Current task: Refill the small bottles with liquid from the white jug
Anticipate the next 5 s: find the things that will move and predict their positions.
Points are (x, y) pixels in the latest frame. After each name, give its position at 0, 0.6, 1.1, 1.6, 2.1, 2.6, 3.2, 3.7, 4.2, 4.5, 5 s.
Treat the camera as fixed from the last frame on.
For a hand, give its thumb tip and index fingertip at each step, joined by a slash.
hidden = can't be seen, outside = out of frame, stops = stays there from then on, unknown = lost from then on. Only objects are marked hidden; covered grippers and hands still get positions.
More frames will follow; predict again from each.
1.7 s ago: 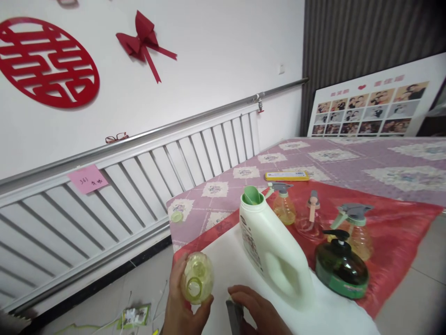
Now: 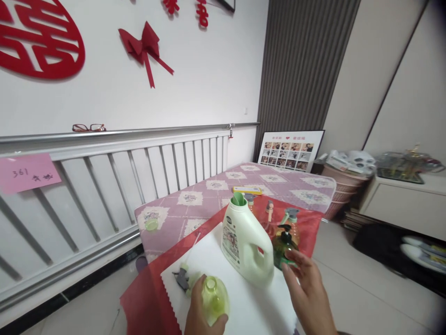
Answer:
large white detergent jug: (245, 244) (247, 247) (293, 279) (302, 292) (313, 307) (307, 302) (306, 291) stops
left hand: (216, 318)/(201, 278) (220, 322)/(202, 280) (217, 321)/(199, 281) (218, 322)/(202, 282) (219, 324)/(204, 282) (218, 326)/(205, 282) stops
right hand: (280, 264)/(285, 253) (261, 245)/(260, 239) (295, 251)/(293, 248) unknown

